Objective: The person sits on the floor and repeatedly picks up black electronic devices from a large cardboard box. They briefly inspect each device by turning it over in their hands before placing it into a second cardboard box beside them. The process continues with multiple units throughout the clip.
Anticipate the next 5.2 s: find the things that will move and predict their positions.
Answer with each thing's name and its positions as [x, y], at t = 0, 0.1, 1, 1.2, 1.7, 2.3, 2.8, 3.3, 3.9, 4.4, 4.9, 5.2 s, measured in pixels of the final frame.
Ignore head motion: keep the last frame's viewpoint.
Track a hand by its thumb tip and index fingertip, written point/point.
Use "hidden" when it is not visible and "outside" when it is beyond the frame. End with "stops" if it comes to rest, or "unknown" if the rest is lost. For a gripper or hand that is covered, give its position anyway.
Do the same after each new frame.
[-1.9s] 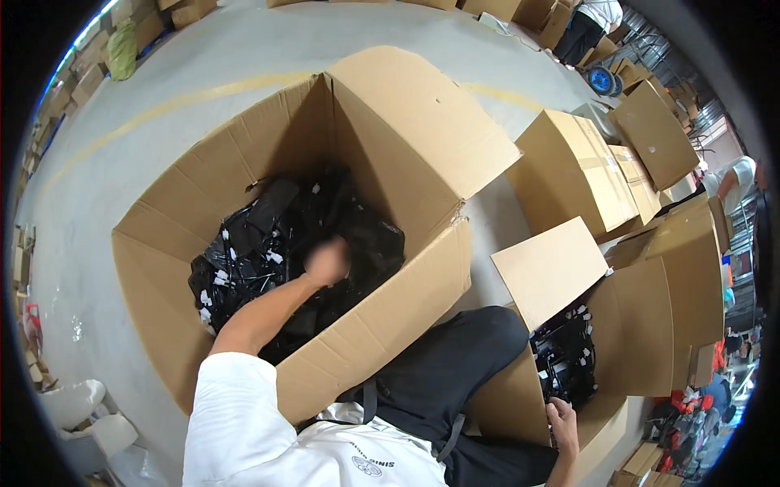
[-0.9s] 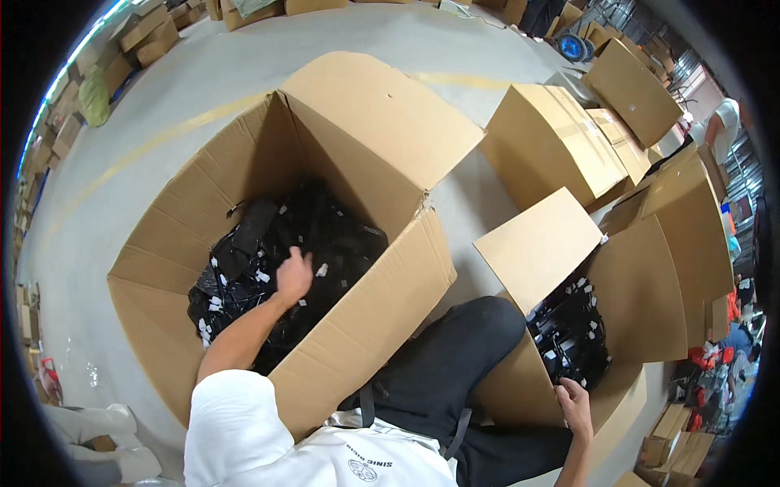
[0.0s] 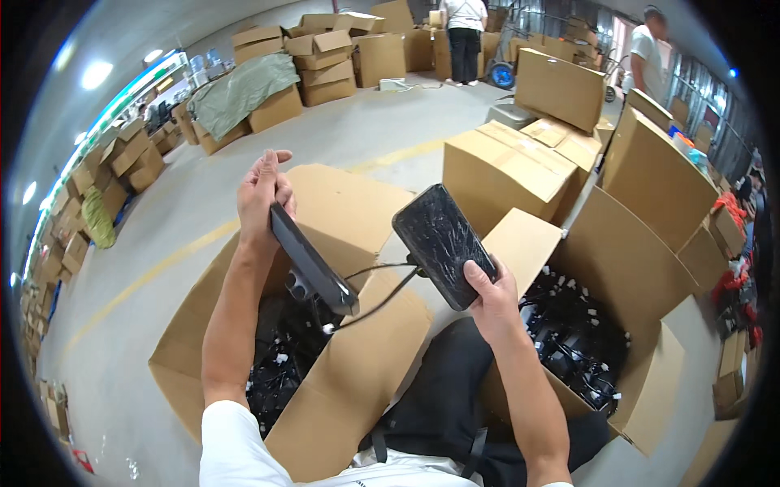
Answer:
black display unit with cables: [444, 245] [455, 243] [653, 238] [652, 261] [561, 394] hidden hidden hidden hidden hidden hidden hidden
black display unit with cables: [311, 262] [339, 249] [637, 267] [641, 282] [567, 375] hidden hidden hidden hidden hidden hidden hidden
black display unit with cables: hidden hidden hidden hidden hidden hidden hidden hidden [414, 279] [490, 302] [442, 276] [502, 241]
black display unit with cables: hidden hidden hidden hidden hidden hidden hidden hidden hidden hidden [393, 298] [480, 275]
left hand: [268, 151]/[290, 158] [296, 140]/[315, 153] [642, 252]/[625, 218] [629, 296]/[641, 246] [485, 244]/[515, 213] [268, 324]/[258, 317] [286, 340]/[270, 327] [262, 320]/[255, 310] [290, 275]/[292, 285] [314, 314]/[302, 305] [379, 294]/[382, 261] [459, 255]/[457, 232]
right hand: [470, 260]/[464, 250] [473, 263]/[482, 252] [681, 266]/[665, 259] [691, 289]/[662, 273] [583, 374]/[573, 381] [588, 399]/[590, 400] [577, 383]/[586, 382] [493, 335]/[487, 325] [422, 253]/[424, 235] [515, 282]/[514, 264] [439, 257]/[441, 248] [540, 295]/[534, 256]

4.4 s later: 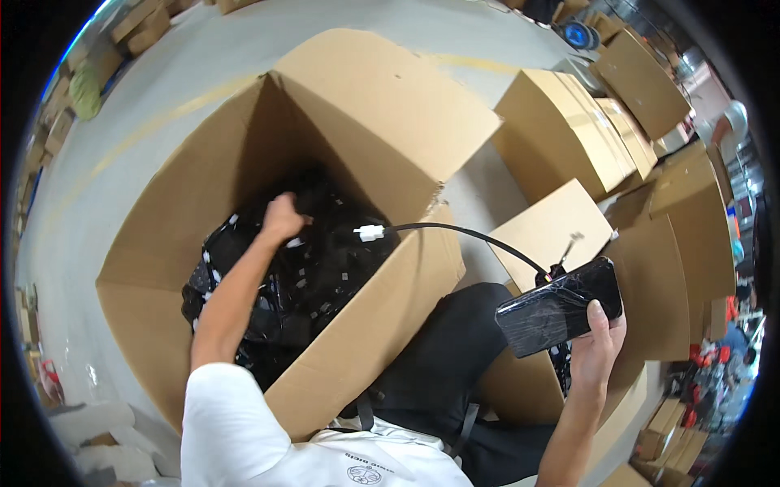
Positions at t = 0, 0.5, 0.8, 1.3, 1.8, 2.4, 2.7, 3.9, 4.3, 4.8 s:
black display unit with cables: [558, 307] [546, 275] [642, 283] [684, 360] [565, 413] hidden hidden hidden hidden hidden
black display unit with cables: hidden [476, 292] [588, 298] [659, 368] [574, 402] [543, 401] hidden hidden hidden hidden
pair of black display units with cables: hidden hidden hidden hidden hidden hidden hidden [274, 178] [562, 261] [598, 328]
left hand: [308, 219]/[294, 204] [495, 310]/[505, 241] [617, 294]/[607, 243] [655, 379]/[686, 339] [599, 319]/[640, 324] [477, 225]/[527, 209] [322, 179]/[325, 152] [246, 170]/[250, 163] [505, 300]/[507, 182] [588, 334]/[589, 269]
right hand: [597, 303]/[599, 276] [559, 252]/[556, 233] [639, 359]/[638, 297] [696, 394]/[673, 365] [588, 402]/[582, 405] [543, 418]/[559, 400] [551, 421]/[565, 406] [545, 330]/[555, 300] [559, 284]/[580, 258] [580, 336]/[584, 315]

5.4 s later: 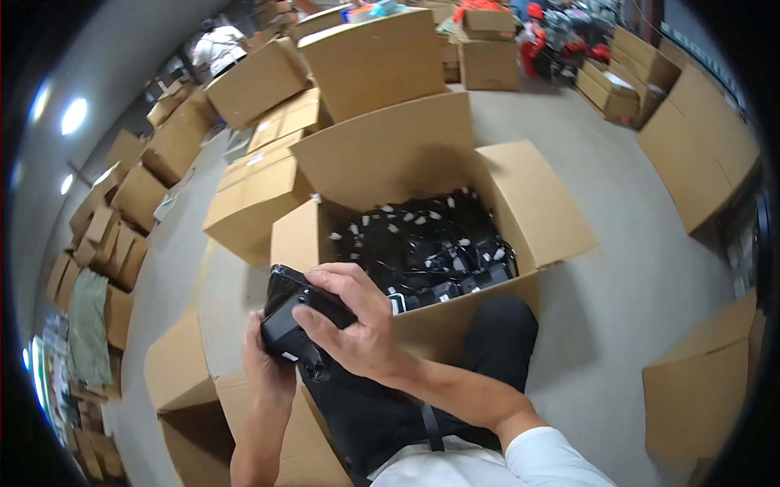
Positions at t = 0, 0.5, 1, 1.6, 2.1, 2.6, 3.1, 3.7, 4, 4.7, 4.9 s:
pair of black display units with cables: [302, 319] [387, 235] [463, 184] [464, 195] stops
black display unit with cables: hidden hidden hidden hidden hidden hidden hidden hidden [194, 419] [245, 392] [256, 379]
black display unit with cables: hidden hidden hidden hidden hidden hidden hidden hidden [218, 453] [203, 380] [230, 361]
left hand: [250, 313]/[270, 309] [360, 284]/[355, 266] [465, 193]/[461, 199] [447, 197]/[436, 205] [204, 426]/[211, 435] [253, 418]/[241, 420] [249, 415]/[244, 414] [236, 422]/[234, 422] [191, 424]/[192, 422] [148, 335]/[171, 335] [176, 313]/[213, 309]
right hand: [297, 309]/[319, 277] [397, 236]/[392, 224] [493, 261]/[503, 244] [489, 264]/[495, 257] [507, 256]/[513, 254] [492, 251]/[499, 240] [502, 259]/[508, 258] [487, 259]/[490, 257] [356, 305]/[356, 298] [262, 396]/[238, 384] [271, 390]/[253, 369]

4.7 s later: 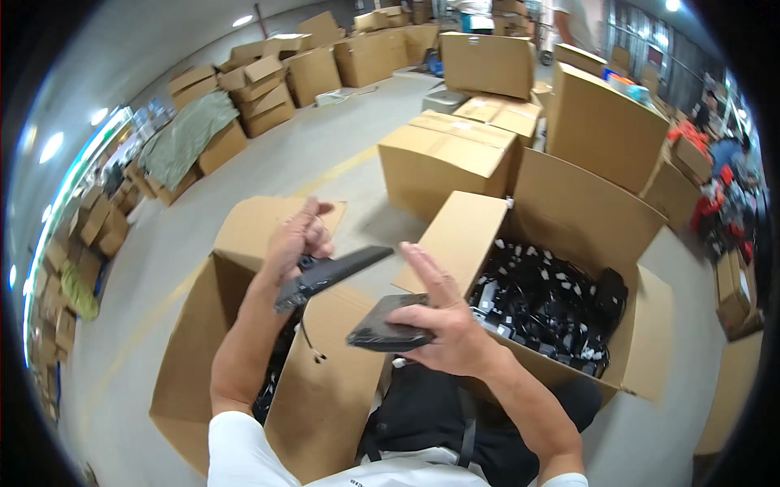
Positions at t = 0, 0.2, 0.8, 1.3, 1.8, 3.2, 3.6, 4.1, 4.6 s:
black display unit with cables: [392, 324] [418, 321] [434, 255] [477, 250] hidden hidden hidden hidden hidden
black display unit with cables: [331, 275] [405, 288] [497, 259] [489, 272] [554, 248] hidden hidden hidden hidden
black display unit with cables: hidden hidden hidden hidden hidden hidden [275, 349] [266, 275] [346, 262]
left hand: [311, 194]/[332, 212] [386, 205]/[413, 229] [396, 233]/[407, 242] [465, 275]/[457, 252] [553, 259]/[541, 253] [247, 310]/[248, 315] [293, 359]/[285, 357] [239, 261]/[251, 262] [195, 220]/[224, 217]
right hand: [402, 338]/[398, 314] [422, 339]/[426, 312] [538, 256]/[532, 247] [527, 266]/[527, 248] [565, 313]/[571, 273] [590, 320]/[595, 300] [583, 312]/[584, 295] [283, 280]/[297, 261] [352, 279]/[358, 276]

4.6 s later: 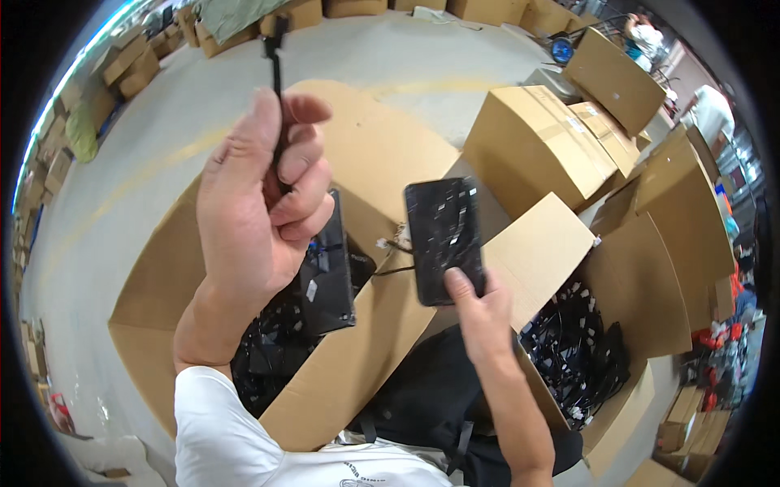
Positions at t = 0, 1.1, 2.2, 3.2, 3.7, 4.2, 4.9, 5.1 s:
black display unit with cables: [445, 240] [485, 362] [511, 400] [534, 406] [530, 408] [580, 380] hidden hidden
black display unit with cables: [327, 265] [504, 224] [524, 368] [500, 378] [497, 380] [538, 378] [640, 286] [603, 308]
left hand: [253, 97]/[323, 112] [498, 266]/[509, 231] [533, 320]/[525, 342] [549, 369]/[540, 364] [545, 372]/[539, 367] [568, 339]/[561, 349] [653, 316]/[640, 310] [618, 321]/[608, 318]
right hand: [449, 270]/[448, 261] [521, 362]/[509, 347] [572, 392]/[570, 369] [511, 414]/[517, 396] [501, 413]/[512, 398] [569, 411]/[584, 399] [651, 363]/[644, 334] [626, 362]/[634, 353]

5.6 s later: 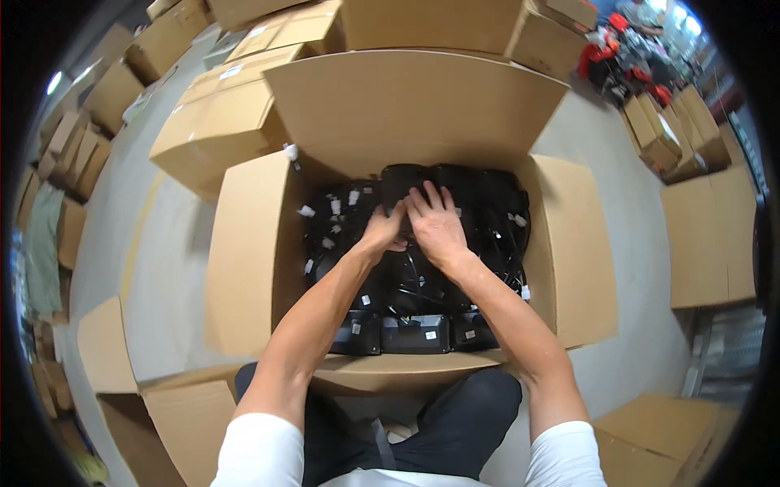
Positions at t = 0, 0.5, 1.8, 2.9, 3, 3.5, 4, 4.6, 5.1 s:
black display unit with cables: hidden hidden [126, 411] [141, 426] [163, 423] [195, 312] hidden hidden hidden
black display unit with cables: hidden hidden hidden [143, 436] [167, 438] [205, 399] [345, 200] [347, 185] hidden
left hand: [403, 198]/[387, 205] [144, 356]/[139, 330] [120, 426]/[122, 407] [135, 448]/[129, 431] [129, 440]/[116, 414] [193, 424]/[182, 358] [343, 205]/[339, 206] [353, 200]/[339, 221] [151, 449]/[155, 448]
right hand: [418, 221]/[410, 197] [432, 225]/[420, 191] [139, 429]/[132, 399] [169, 467]/[155, 427] [192, 472]/[177, 430] [190, 423]/[223, 296] [409, 226]/[415, 195] [363, 226]/[350, 190] [395, 229]/[371, 196]

